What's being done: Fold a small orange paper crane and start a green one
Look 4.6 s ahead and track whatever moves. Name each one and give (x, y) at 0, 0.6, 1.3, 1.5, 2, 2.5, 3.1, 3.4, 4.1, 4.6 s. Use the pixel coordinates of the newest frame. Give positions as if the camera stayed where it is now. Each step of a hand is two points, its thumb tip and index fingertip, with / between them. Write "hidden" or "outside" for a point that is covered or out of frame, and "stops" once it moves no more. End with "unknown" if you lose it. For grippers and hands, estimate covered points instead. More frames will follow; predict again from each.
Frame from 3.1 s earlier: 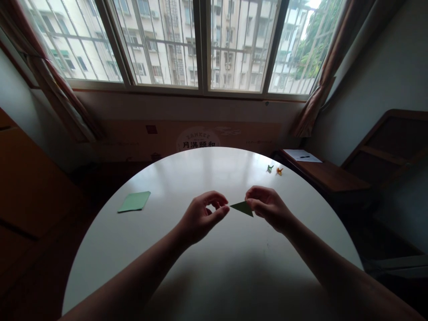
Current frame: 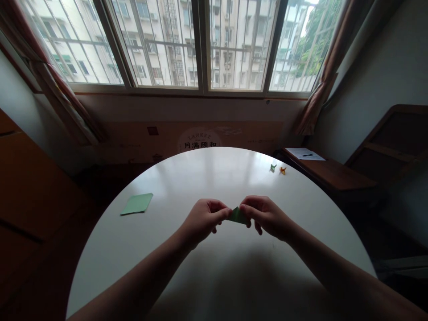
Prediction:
small folded green paper: (237, 216) (236, 214) (235, 218) (237, 221) (239, 217) (245, 201) (241, 200) (244, 190) (247, 188) (238, 206)
left hand: (233, 213)/(232, 219) (234, 214)/(232, 220) (235, 216)/(231, 219) (235, 219)/(231, 222) (231, 224)/(230, 225) (214, 197)/(212, 200) (214, 200)/(209, 188) (213, 199)/(207, 188) (212, 199)/(209, 193) (230, 212)/(233, 202)
right hand: (238, 208)/(239, 216) (236, 212)/(237, 218) (236, 215)/(237, 218) (233, 218)/(234, 219) (238, 211)/(240, 212) (246, 197)/(248, 199) (240, 191)/(238, 192) (246, 184)/(244, 183) (248, 183)/(246, 181) (238, 200)/(236, 199)

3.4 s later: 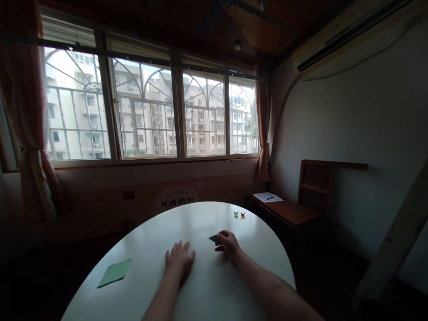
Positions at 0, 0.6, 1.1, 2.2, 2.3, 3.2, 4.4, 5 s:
small folded green paper: (215, 238) (217, 236) (211, 253) (210, 241) (211, 240) (210, 242) (208, 241) (207, 240)
left hand: (192, 251)/(188, 243) (191, 252)/(189, 247) (203, 256)/(205, 247) (210, 244)/(209, 249) (210, 244)/(210, 250) (212, 248)/(211, 252) (207, 243)/(207, 246) (207, 244)/(209, 242)
right hand: (215, 232)/(215, 232) (217, 231)/(216, 231) (210, 246)/(209, 247) (211, 242)/(210, 244) (211, 242)/(210, 246) (211, 244)/(211, 249) (211, 243)/(210, 243) (211, 240)/(209, 239)

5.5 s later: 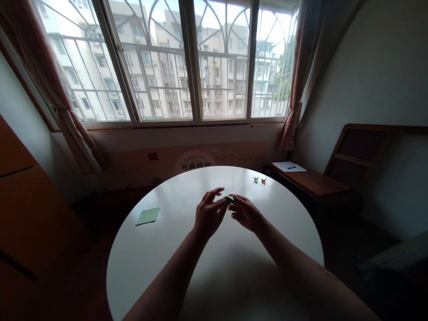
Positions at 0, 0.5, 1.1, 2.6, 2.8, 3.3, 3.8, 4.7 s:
small folded green paper: (228, 199) (230, 201) (229, 196) (223, 194) (221, 197) (224, 214) (224, 208) (223, 209)
left hand: (226, 201)/(230, 201) (226, 202)/(230, 202) (224, 198)/(222, 189) (223, 191)/(223, 195) (224, 193)/(221, 197) (227, 207)/(224, 214) (226, 204)/(224, 207) (225, 208)/(225, 209)
right hand: (232, 197)/(229, 197) (232, 197)/(230, 198) (235, 192)/(233, 193) (228, 186)/(225, 184) (227, 183)/(225, 182) (222, 208)/(223, 209) (224, 210)/(226, 211) (225, 213)/(224, 204)

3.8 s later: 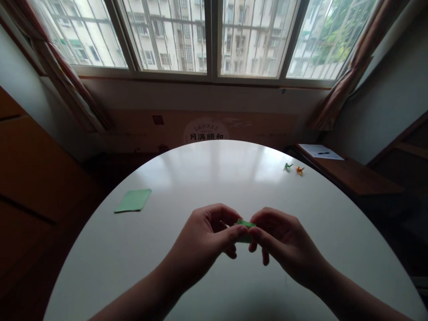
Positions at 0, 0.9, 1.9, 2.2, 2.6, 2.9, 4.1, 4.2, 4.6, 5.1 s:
small folded green paper: (245, 231) (243, 235) (251, 236) (251, 237) (254, 237) (253, 238) (250, 240) (249, 240) (246, 241) (250, 223)
left hand: (252, 228)/(245, 228) (248, 232)/(245, 231) (253, 237)/(248, 239) (251, 231)/(251, 237) (254, 241)/(253, 241) (253, 237)/(256, 236) (246, 233)/(246, 241) (245, 233)/(244, 240) (247, 228)/(246, 235) (245, 227)/(243, 234)
right hand: (247, 237)/(248, 236) (247, 247)/(247, 228) (255, 231)/(260, 238) (255, 233)/(264, 240) (255, 235)/(263, 239) (256, 234)/(259, 229) (250, 242)/(251, 232) (247, 240)/(251, 230) (246, 239)/(250, 231) (249, 228)/(253, 201)

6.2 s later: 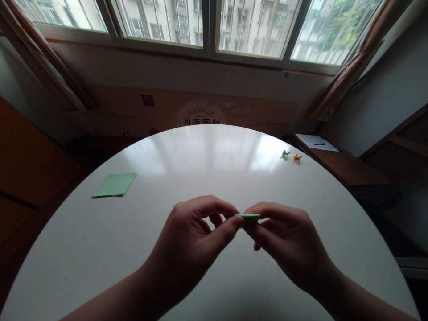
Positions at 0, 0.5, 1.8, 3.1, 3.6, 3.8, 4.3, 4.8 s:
small folded green paper: (249, 218) (250, 220) (247, 220) (245, 234) (236, 222) (241, 228) (245, 236) (249, 221)
left hand: (243, 220)/(243, 224) (244, 227)/(243, 230) (243, 219)/(244, 224) (242, 222)/(242, 233) (233, 209)/(228, 218) (237, 218)/(235, 229) (244, 231)/(241, 239) (246, 219)/(246, 225)
right hand: (237, 232)/(234, 224) (238, 234)/(235, 231) (240, 228)/(241, 228) (241, 225)/(243, 232) (250, 215)/(249, 217) (246, 222)/(247, 224) (246, 230)/(248, 235) (254, 210)/(258, 221)

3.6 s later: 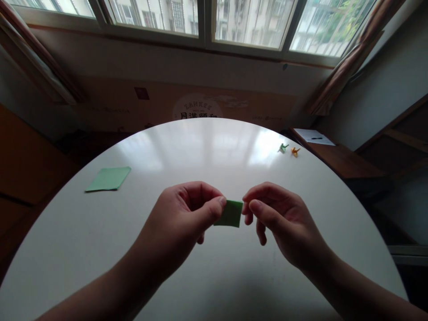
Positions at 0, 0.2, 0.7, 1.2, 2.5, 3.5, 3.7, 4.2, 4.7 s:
small folded green paper: (231, 213) (236, 219) (240, 227) (244, 211) (244, 214) (234, 234) (235, 236) (253, 218) (245, 222)
left hand: (228, 199)/(223, 209) (232, 209)/(230, 220) (239, 222)/(236, 229) (241, 209)/(241, 216) (236, 215)/(241, 222) (227, 240)/(239, 243) (227, 241)/(239, 245) (232, 220)/(230, 224) (240, 218)/(238, 226)
right hand: (246, 205)/(244, 208) (241, 212)/(242, 214) (241, 221)/(243, 226) (249, 201)/(253, 212) (247, 217)/(244, 216) (245, 235)/(242, 240) (246, 236)/(244, 243) (260, 214)/(261, 220) (250, 218)/(253, 223)

